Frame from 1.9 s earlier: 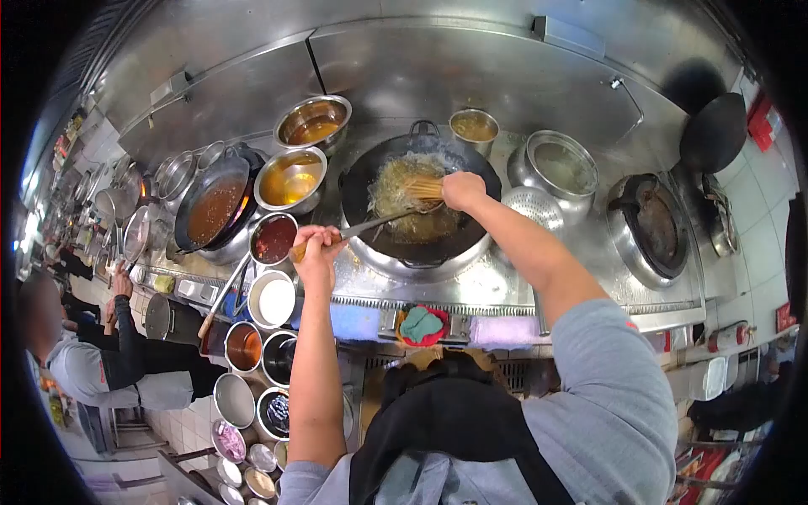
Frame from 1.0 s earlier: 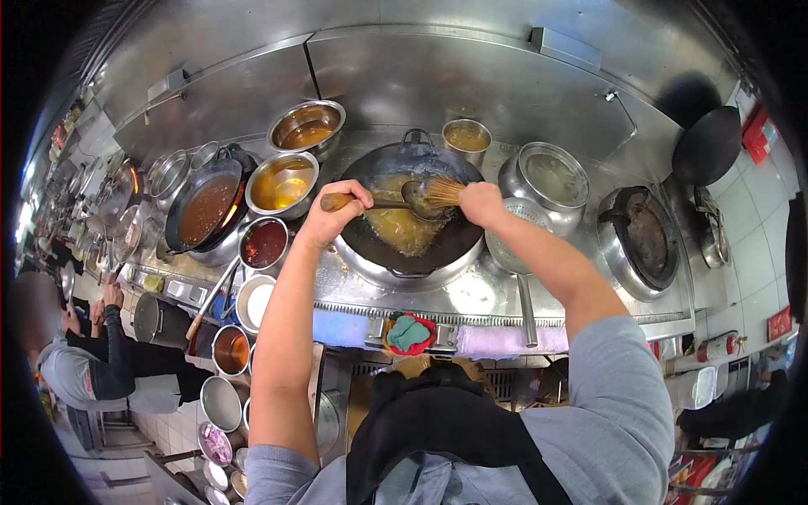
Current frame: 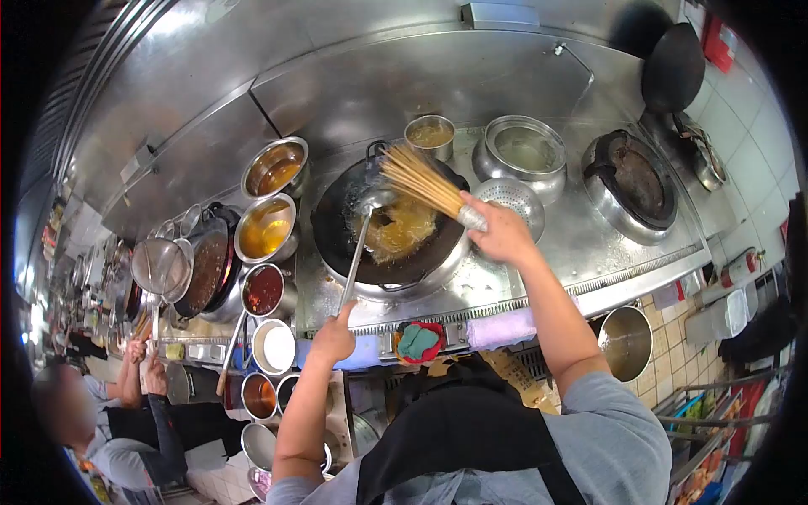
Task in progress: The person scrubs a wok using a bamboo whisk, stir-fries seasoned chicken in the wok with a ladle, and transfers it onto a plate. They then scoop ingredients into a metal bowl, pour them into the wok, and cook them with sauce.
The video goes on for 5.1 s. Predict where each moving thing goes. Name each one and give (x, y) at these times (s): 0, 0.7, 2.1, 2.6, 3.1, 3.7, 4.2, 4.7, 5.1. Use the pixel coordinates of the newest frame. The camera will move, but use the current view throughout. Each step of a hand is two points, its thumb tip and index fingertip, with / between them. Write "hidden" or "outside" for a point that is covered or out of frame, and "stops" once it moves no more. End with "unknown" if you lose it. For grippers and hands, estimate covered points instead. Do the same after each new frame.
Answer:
bamboo wok whisk: (436, 189) (496, 175) (534, 208) (353, 211) (369, 210) (357, 246) (397, 252) (409, 215) (360, 244)
long steel ladle with wooden handle: (359, 250) (369, 241) (525, 252) stops
left hand: (352, 326)/(348, 308) (361, 321)/(355, 330) (495, 292)/(494, 283) (404, 286)/(397, 289) (400, 287)/(391, 288) (398, 292)/(390, 293) stops
right hand: (471, 231)/(468, 190) (516, 235)/(526, 195) (546, 256)/(549, 230) (375, 226)/(375, 219) (394, 219)/(395, 210) (380, 256)/(377, 242) (423, 253)/(416, 240) (429, 222)/(429, 216) (383, 252)/(382, 241)

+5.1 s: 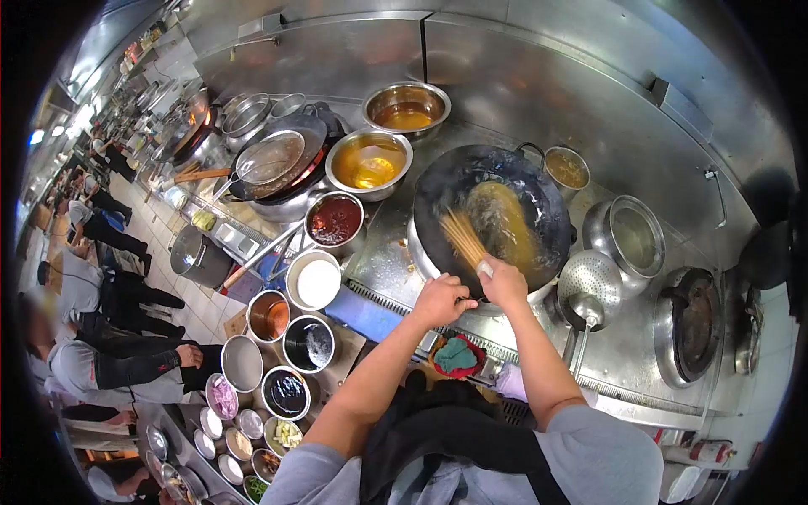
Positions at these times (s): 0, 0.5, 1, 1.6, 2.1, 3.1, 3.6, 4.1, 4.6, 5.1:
bamboo wok whisk: (467, 242) (493, 262) (532, 241) (573, 225) (554, 284) (540, 248) (605, 126) (576, 166) (527, 205) (581, 170)
black two-handled wok: (491, 222) (494, 221) (490, 221) (500, 227) (509, 235) (475, 237) (498, 229) stops
left hand: (474, 309)/(464, 301) (475, 305)/(465, 298) (474, 302)/(461, 299) (453, 273)/(453, 281) (446, 263)/(443, 277) (396, 275)/(393, 287) (458, 282)/(465, 291) (455, 279)/(463, 285) stops
right hand: (485, 264)/(488, 252) (514, 276)/(512, 261) (549, 262)/(549, 256) (586, 261)/(590, 254) (563, 334)/(575, 312) (548, 315)/(562, 286) (598, 174)/(610, 160) (565, 211)/(574, 205) (530, 234)/(539, 226) (572, 208)/(582, 204)

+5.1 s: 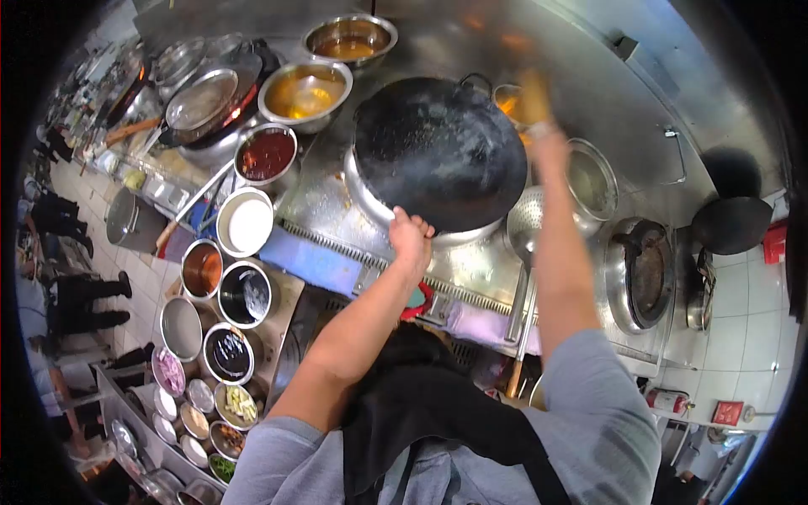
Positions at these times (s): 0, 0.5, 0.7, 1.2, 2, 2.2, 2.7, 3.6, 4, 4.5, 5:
bamboo wok whisk: (537, 105) (618, 112) (563, 244) (495, 283) stops
long steel ladle with wooden handle: (526, 309) (526, 309) (526, 309) (526, 309) (526, 309) (526, 309) (526, 309) (531, 312) (553, 217) (310, 133) (478, 204)
small steel bowl: hidden hidden hidden outside outside outside outside (379, 319) (356, 313) (337, 331) (309, 286)
fried chicken pieces: hidden hidden hidden outside outside outside outside (374, 306) (358, 308) (345, 322) (314, 275)
left hand: (395, 207)/(407, 214) (404, 214)/(407, 222) (408, 244)/(406, 227) (433, 254)/(440, 236) (447, 449)/(448, 447) (442, 476)/(443, 472) outside/(476, 502) (346, 325)/(349, 326) (329, 326)/(333, 326) (315, 345)/(316, 349) (283, 305)/(284, 310)
right hand: (527, 138)/(538, 136) (611, 148)/(627, 138) (563, 278)/(575, 261) (449, 375)/(457, 354) outside outside outside (504, 369)/(522, 360) (533, 298)/(530, 288) (318, 171)/(316, 170) (486, 292)/(492, 272)

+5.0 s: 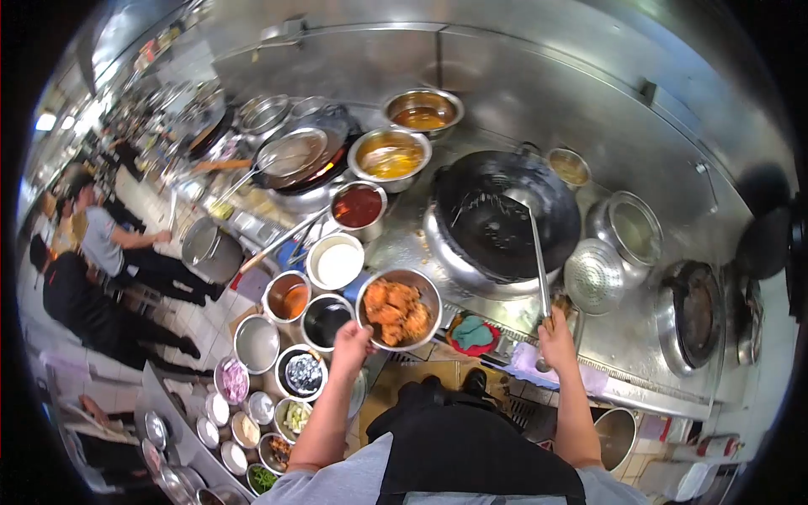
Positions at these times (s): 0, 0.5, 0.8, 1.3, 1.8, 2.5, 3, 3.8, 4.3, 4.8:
long steel ladle with wooden handle: (538, 252) (594, 287) (600, 277) (582, 257) (535, 228) (496, 185) (561, 265) (530, 275) (550, 324) (539, 303)
black two-handled wok: (506, 215) (506, 215) (506, 215) (506, 215) (506, 215) (506, 215) (506, 215) (507, 216) (503, 238) (510, 220)
small steel bowl: (399, 309) (519, 207) (531, 163) (536, 189) (343, 400) hidden hidden hidden hidden hidden
fried chicken pieces: (395, 312) (500, 218) (507, 223) (507, 223) (507, 223) (507, 223) (507, 223) (506, 226) (496, 248) (502, 220)
green cloth: (472, 332) (472, 332) (472, 332) (472, 332) (472, 332) (472, 332) (487, 337) (483, 274) (487, 301) (487, 282)
left hand: (371, 327)/(371, 331) (497, 205)/(497, 201) (503, 185)/(505, 184) (498, 199)/(496, 201) (346, 425)/(342, 426) outside/(355, 504) (480, 348)/(481, 316) (495, 255)/(496, 268) (496, 292)/(500, 296) (497, 279)/(496, 286)
right hand: (546, 324)/(551, 307) (592, 361)/(595, 341) (604, 357)/(607, 337) (600, 331)/(603, 310) (565, 283)/(550, 273) (546, 255)/(527, 245) (543, 337)/(556, 313) (548, 332)/(557, 308) (584, 399)/(585, 361) (564, 387)/(571, 352)

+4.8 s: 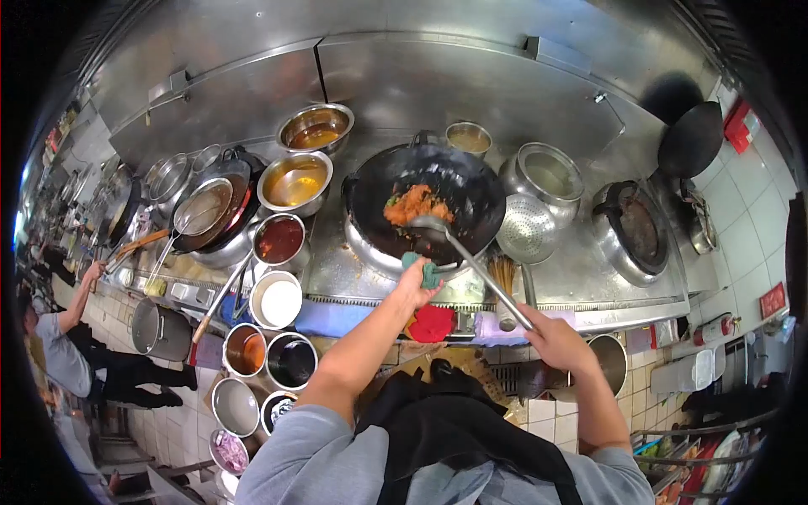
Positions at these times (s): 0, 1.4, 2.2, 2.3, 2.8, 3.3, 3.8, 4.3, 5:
long steel ladle with wooden handle: (478, 269) (487, 279) (474, 254) (469, 239) (494, 263) (492, 249) (492, 297) (488, 316) (536, 477)
black two-handled wok: (425, 205) (425, 218) (430, 216) (431, 220) (451, 224) (438, 224) (433, 232) (432, 231) (481, 333)
fried chicken pieces: (418, 207) (420, 233) (424, 207) (423, 184) (443, 187) (441, 215) (434, 234) (433, 238) (478, 332)
green cloth: (423, 269) (426, 277) (426, 282) (429, 301) (435, 313) (434, 285) (426, 318) (422, 318) (411, 423)
left hand: (431, 263)/(433, 269) (432, 271)/(436, 275) (435, 272)/(439, 278) (437, 290)/(440, 293) (449, 310)/(433, 302) (440, 272)/(445, 278) (443, 310)/(440, 311) (438, 311)/(437, 311) (431, 428)/(428, 432)
right hand: (534, 335)/(526, 302) (547, 330)/(540, 304) (528, 302)/(517, 277) (513, 294)/(506, 269) (499, 302)/(501, 286) (529, 284)/(514, 279) (515, 344)/(508, 333) (503, 363)/(492, 358) outside/(518, 503)

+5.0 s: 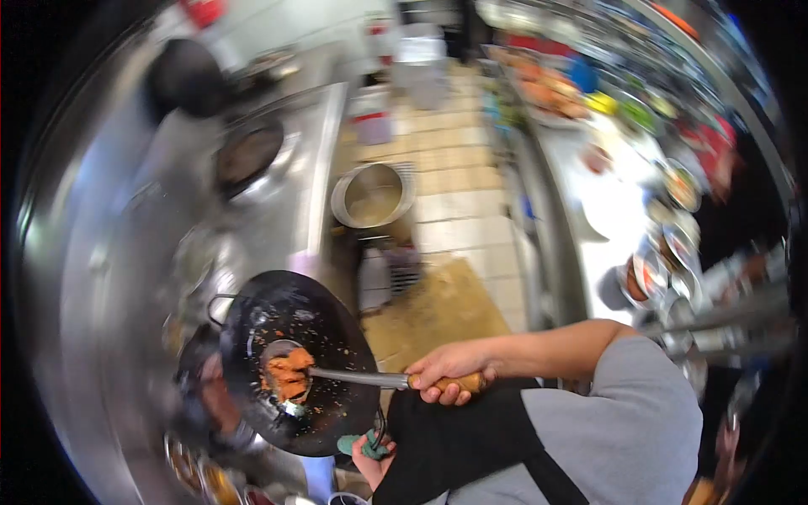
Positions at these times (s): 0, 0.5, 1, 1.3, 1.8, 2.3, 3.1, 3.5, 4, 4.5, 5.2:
long steel ladle with wooden handle: (360, 377) (607, 283) (631, 269) (634, 272) (549, 281) (473, 308) (557, 318) (616, 279) (632, 276) (529, 316) (483, 314)
black two-handled wok: (299, 362) (477, 255) (487, 264) (475, 264) (469, 257) (464, 277) (463, 280) (459, 282) (461, 278) (475, 256) (473, 270)
fried chicken pieces: (289, 372) (455, 252) (469, 254) (459, 259) (457, 248) (437, 277) (535, 233) (618, 209) (606, 211) stops
green cloth: (362, 446) (446, 330) (435, 320) (427, 319) (429, 310) (425, 320) (415, 328) (414, 326) (421, 320) (439, 300) (436, 315)
left hand: (358, 435)/(368, 434) (453, 321)/(458, 329) (447, 315)/(443, 324) (441, 312)/(439, 322) (441, 305)/(440, 314) (437, 316)/(433, 322) (427, 324)/(424, 328) (427, 321)/(425, 327) (432, 314)/(430, 320) (451, 293)/(450, 300) (447, 311)/(444, 316)
right hand: (413, 384)/(408, 387) (614, 359)/(603, 339) (609, 311)/(620, 299) (612, 322)/(624, 308) (552, 349)/(559, 328) (496, 362)/(498, 341) (559, 387)/(560, 367) (591, 328)/(604, 315) (607, 318)/(624, 307) (510, 395)/(528, 374) (497, 350)/(494, 346)

